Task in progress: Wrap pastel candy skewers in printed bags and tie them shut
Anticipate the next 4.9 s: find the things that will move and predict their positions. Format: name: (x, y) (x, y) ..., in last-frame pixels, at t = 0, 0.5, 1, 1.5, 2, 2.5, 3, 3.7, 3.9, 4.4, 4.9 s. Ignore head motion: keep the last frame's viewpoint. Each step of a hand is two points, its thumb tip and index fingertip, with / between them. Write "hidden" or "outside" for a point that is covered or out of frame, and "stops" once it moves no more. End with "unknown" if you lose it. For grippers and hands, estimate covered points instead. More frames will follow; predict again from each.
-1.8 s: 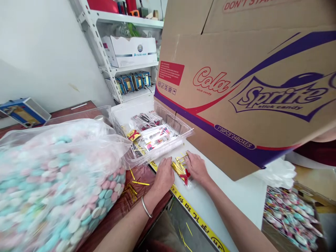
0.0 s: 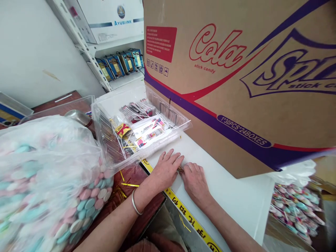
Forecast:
clear twist tie packet with red bow print: hidden hidden hidden hidden (181, 173) (179, 173) (177, 172) (184, 175) (188, 175) (202, 172) (202, 172)
bunch of gold twist ties: (181, 169) (186, 161) (173, 162) (172, 161) (175, 157) (175, 164) (170, 164) (170, 165) (170, 165) (170, 164) (173, 156)
left hand: (174, 171)/(185, 158) (164, 154)/(170, 154) (178, 155)/(183, 159) (175, 152)/(179, 157) (181, 158)/(185, 163) (190, 164)/(186, 169) (168, 151)/(173, 152) (160, 151)/(165, 151) (159, 151)/(162, 154) (162, 151)/(168, 154) (169, 152)/(176, 149)
right hand: (184, 170)/(182, 173) (189, 165)/(190, 171) (181, 168)/(177, 169) (176, 169)/(177, 176) (186, 164)/(187, 151) (175, 185)/(179, 156) (179, 171)/(181, 174) (192, 169)/(189, 171) (197, 168)/(195, 172) (174, 170)/(175, 158) (176, 164)/(171, 165)

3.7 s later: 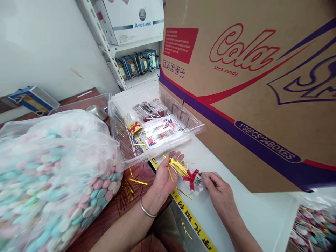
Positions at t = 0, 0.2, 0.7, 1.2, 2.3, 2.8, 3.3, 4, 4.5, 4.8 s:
clear twist tie packet with red bow print: (193, 180) (197, 180) (212, 179) stops
bunch of gold twist ties: (178, 167) (178, 167) (179, 166) (182, 159) (184, 170) hidden hidden (125, 190) (125, 194) (125, 194)
left hand: (169, 152)/(174, 153) (168, 152)/(171, 155) (172, 153)/(178, 156) (179, 154)/(186, 152) (191, 173)/(186, 179) (175, 181)/(177, 188) (147, 194)/(151, 197) (116, 210)/(120, 189) (163, 172)/(168, 164) (182, 181)/(190, 170)
right hand: (202, 174)/(198, 177) (207, 174)/(204, 178) (183, 173)/(184, 161) (185, 167)/(179, 168) (191, 172)/(179, 163) (183, 178)/(181, 183) (155, 190)/(152, 197) (126, 203)/(129, 187) (210, 178)/(206, 168) (204, 183)/(205, 171)

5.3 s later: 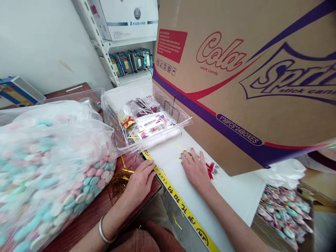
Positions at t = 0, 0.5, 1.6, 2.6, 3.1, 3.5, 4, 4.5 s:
large plastic bag of pastel candies: (51, 172) (51, 172) (51, 172) outside outside outside outside outside
left hand: (153, 172)/(157, 166) (153, 174)/(158, 170) (91, 225)/(98, 212) outside outside outside outside unknown
right hand: (185, 162)/(182, 155) (184, 172)/(179, 164) (120, 175)/(125, 164) (7, 243)/(24, 243) (16, 242)/outside (66, 236)/(57, 239) outside outside

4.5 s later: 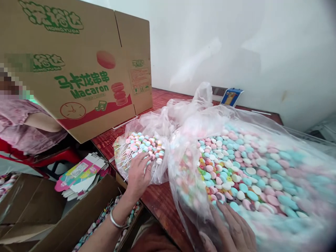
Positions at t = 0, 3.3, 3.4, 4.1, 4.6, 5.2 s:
large plastic bag of pastel candies: (249, 178) (237, 170) stops
stack of printed candy bags: hidden outside outside (262, 217) (215, 236) (209, 240)
left hand: (150, 164)/(152, 157) outside outside (268, 227)/(261, 222) (206, 224)/(209, 233) (195, 243)/(202, 231)
right hand: (206, 226)/(209, 208) outside outside (281, 222)/(273, 216) (237, 249)/(235, 250) outside

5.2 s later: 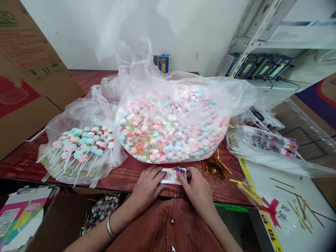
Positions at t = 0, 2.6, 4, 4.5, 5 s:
left hand: (164, 185)/(166, 174) (161, 180)/(163, 171) (162, 179)/(166, 174) (159, 183)/(164, 178) (166, 168)/(169, 165)
right hand: (181, 175)/(184, 174) (276, 194)/(265, 186) (207, 172)/(209, 162) (180, 170)/(176, 169) (182, 172)/(181, 161)

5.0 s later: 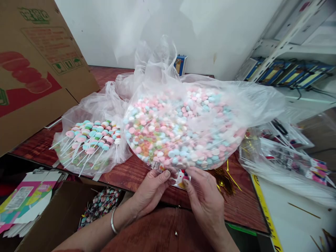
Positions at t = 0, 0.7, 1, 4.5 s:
single printed candy bag: (169, 172) (162, 168) (157, 167) (145, 144)
left hand: (170, 174)/(173, 170) (166, 163)/(163, 159) (156, 155)/(153, 163) (146, 133)/(146, 136)
right hand: (186, 181)/(186, 169) (179, 168)/(181, 182) (189, 168)/(179, 180) unknown

